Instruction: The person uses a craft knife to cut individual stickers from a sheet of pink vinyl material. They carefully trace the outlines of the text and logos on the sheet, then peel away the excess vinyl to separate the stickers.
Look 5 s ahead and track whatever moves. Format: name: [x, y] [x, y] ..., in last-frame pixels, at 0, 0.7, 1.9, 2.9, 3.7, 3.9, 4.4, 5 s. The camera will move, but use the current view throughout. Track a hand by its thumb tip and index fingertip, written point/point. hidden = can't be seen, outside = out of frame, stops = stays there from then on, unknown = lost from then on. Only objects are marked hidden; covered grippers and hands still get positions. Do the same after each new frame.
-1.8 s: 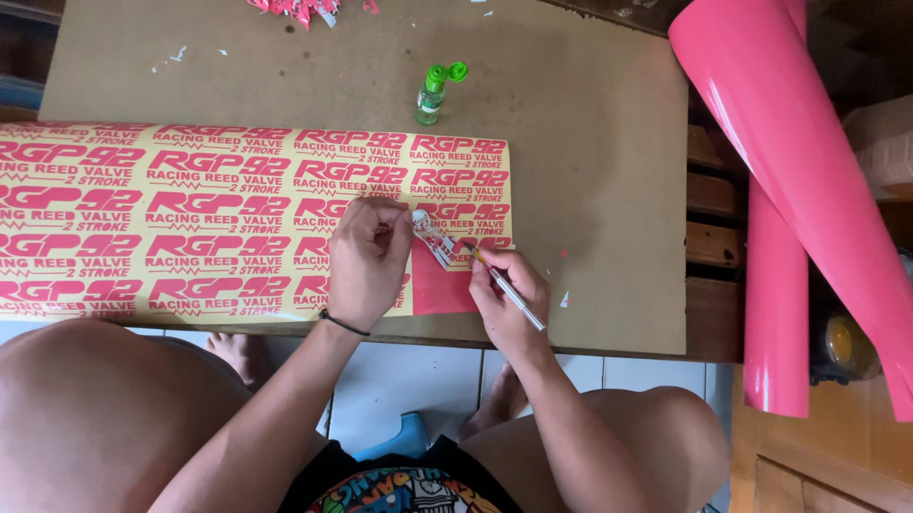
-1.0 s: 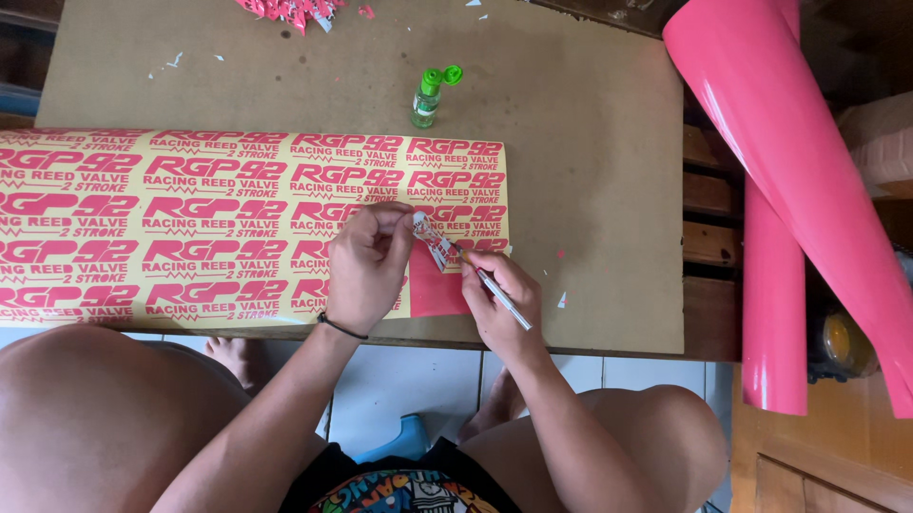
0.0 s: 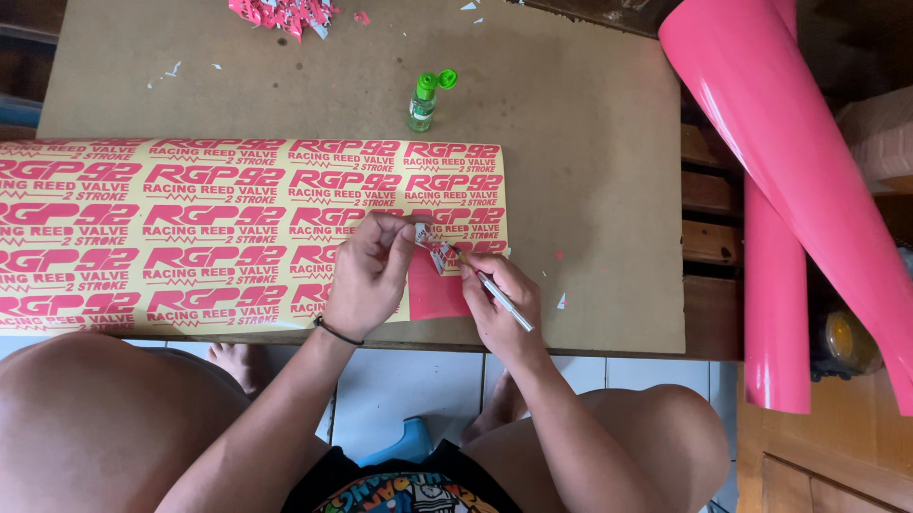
peeled strip of excess vinyl: [432, 247] [424, 246] [427, 245] [425, 244] [414, 241] stops
left hand: [402, 230]/[411, 237] [388, 222]/[395, 231] [392, 224]/[397, 230] [390, 226]/[397, 234] [376, 223]/[383, 228] stops

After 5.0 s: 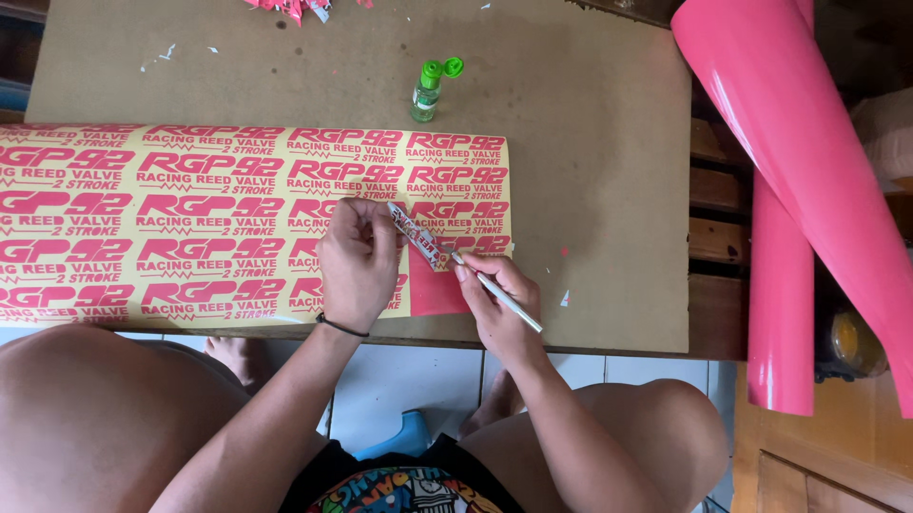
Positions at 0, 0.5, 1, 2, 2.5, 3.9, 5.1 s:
craft knife with white handle: [499, 295] [504, 302] [497, 303] [493, 293] [491, 306] [485, 307] [484, 301]
peeled strip of excess vinyl: [415, 235] [408, 236] [413, 235] [406, 234] [402, 233] stops
left hand: [378, 214]/[384, 218] [367, 207]/[377, 219] [374, 212]/[382, 217] [363, 208]/[373, 215] [355, 204]/[365, 213] [357, 202]/[365, 211] [347, 201]/[356, 208]
right hand: [462, 269]/[461, 260] [467, 279]/[466, 271] [462, 281]/[461, 274] [462, 266]/[464, 242] [454, 280]/[456, 276] stops

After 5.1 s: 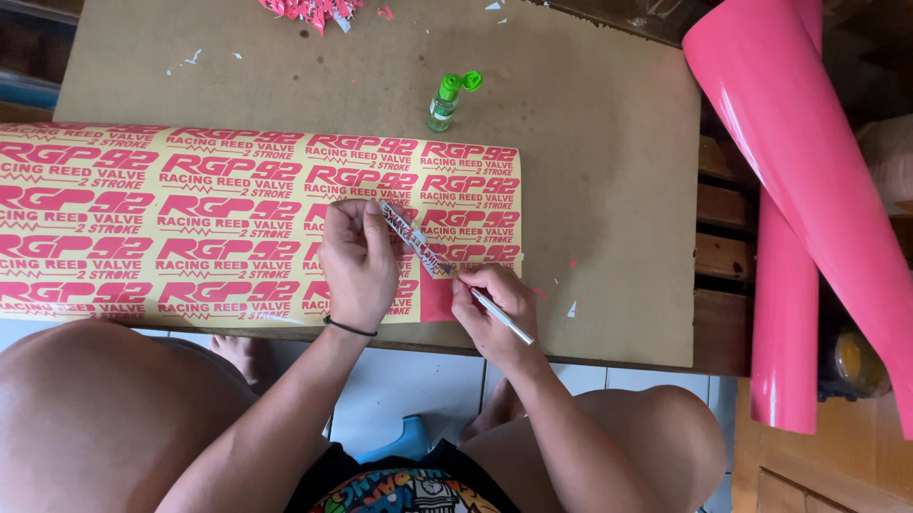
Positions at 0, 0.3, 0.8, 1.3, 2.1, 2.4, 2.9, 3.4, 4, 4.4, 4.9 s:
craft knife with white handle: [494, 309] [497, 311] [494, 310] [491, 309] [492, 308] [483, 316] [466, 334] [499, 306] [499, 291] stops
peeled strip of excess vinyl: [409, 238] [406, 237] [403, 235] [402, 235] [398, 234] [395, 234] [391, 234] [384, 228] [380, 217] [332, 163] outside
left hand: [362, 207]/[369, 214] [364, 205]/[374, 211] [360, 201]/[371, 205] [355, 202]/[364, 206] [354, 202]/[362, 206] [352, 202]/[363, 206] [342, 202]/[351, 205] [329, 201]/[340, 202] [316, 198]/[324, 197] [290, 136]/[293, 138] outside
right hand: [459, 281]/[461, 279] [461, 280]/[463, 280] [456, 288]/[459, 286] [455, 286]/[457, 284] [456, 284]/[459, 279] [453, 287]/[452, 270] [441, 296]/[424, 273] [468, 286]/[470, 268] [474, 272]/[470, 259] [478, 265]/[480, 249] [471, 278]/[475, 263]

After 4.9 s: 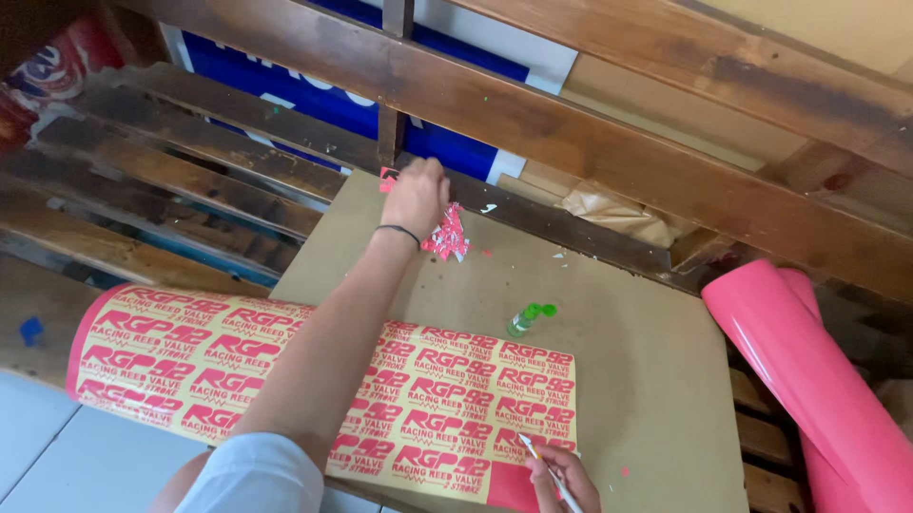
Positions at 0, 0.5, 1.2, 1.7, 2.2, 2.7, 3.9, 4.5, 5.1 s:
craft knife with white handle: [553, 477] [548, 478] [611, 479] [503, 418] [596, 446] [667, 512] [661, 508] [661, 509] [571, 468]
yellow sticker sheet with pink logos: [325, 392] [325, 392] [325, 392] [334, 393] [343, 398] [381, 402] stops
small green flip-cap bottle: [524, 321] [524, 321] [524, 321] [524, 321] [524, 321] [524, 321] [531, 308] [541, 306] [556, 334]
left hand: [444, 179]/[436, 184] [471, 242]/[453, 217] [484, 368]/[473, 373] [468, 510]/[456, 436] [468, 510]/[459, 438] [534, 342]/[533, 315] [540, 314]/[544, 295] [548, 311]/[546, 289] [557, 500]/[542, 449]
right hand: [530, 464]/[533, 451] [526, 462]/[527, 454] [585, 445]/[580, 439] [479, 401]/[484, 365] [583, 409]/[577, 373] [649, 471]/[641, 452] [646, 466]/[639, 447] [646, 458]/[634, 434] [537, 465]/[548, 419]

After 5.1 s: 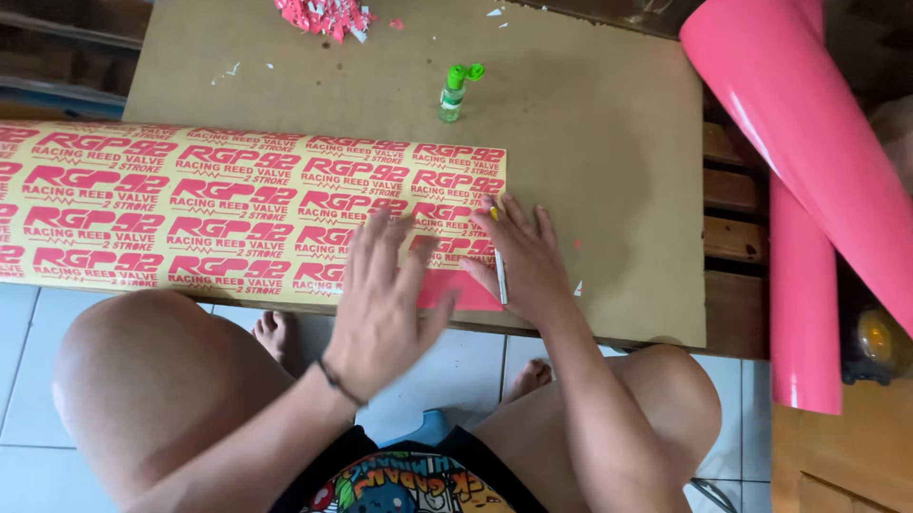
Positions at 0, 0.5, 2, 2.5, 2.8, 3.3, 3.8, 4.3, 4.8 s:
craft knife with white handle: [499, 261] [496, 259] [468, 225] [473, 227] [472, 226] [469, 226] [471, 227] [477, 234] [468, 236]
left hand: [460, 288]/[437, 239] [501, 358]/[471, 290] [445, 332]/[392, 267] [478, 335]/[418, 268] [516, 337]/[474, 263] [502, 349]/[452, 282] [492, 346]/[444, 281] [467, 347]/[412, 282] [471, 355]/[412, 283]
right hand: [462, 264]/[473, 216] [455, 263]/[467, 220] [446, 222]/[442, 192] [449, 224]/[445, 194] [452, 222]/[444, 190] [443, 223]/[439, 189] [444, 227]/[439, 190] [448, 233]/[446, 197] [441, 232]/[441, 200]

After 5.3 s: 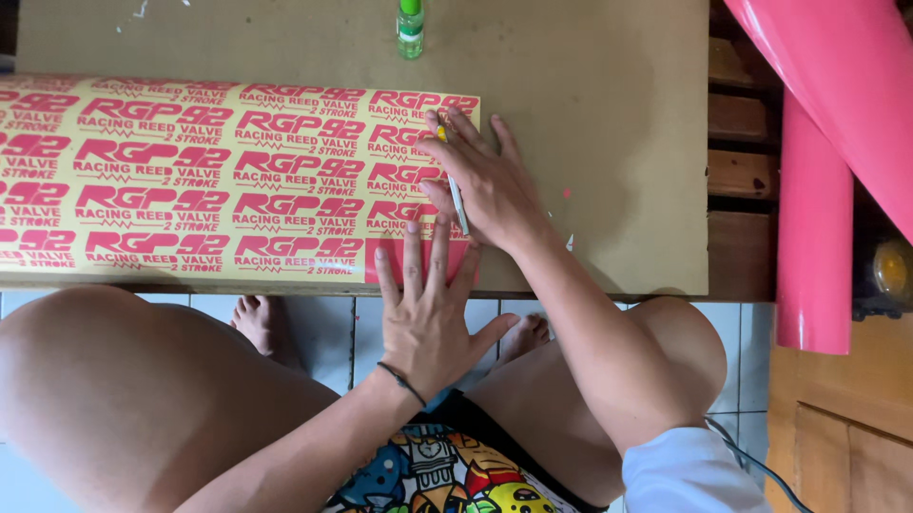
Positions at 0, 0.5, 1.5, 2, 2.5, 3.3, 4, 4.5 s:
craft knife with white handle: [454, 185] [455, 185] [465, 168] [463, 166] [531, 183] [565, 285] [554, 285] [586, 270]
yellow sticker sheet with pink logos: [228, 180] [228, 180] [228, 180] [228, 180] [165, 189] [218, 171] stops
left hand: [518, 318]/[476, 233] [424, 305]/[361, 231] [434, 300]/[372, 231] [532, 308]/[500, 235] [471, 329]/[454, 254] [480, 324]/[474, 261] [482, 305]/[473, 254] [484, 274]/[472, 252]
right hand: [428, 181]/[423, 145] [428, 185]/[425, 146] [435, 167]/[432, 129] [434, 163]/[429, 127] [495, 139]/[476, 109] [518, 264]/[514, 266] [509, 264]/[506, 262] [544, 240]/[537, 234]

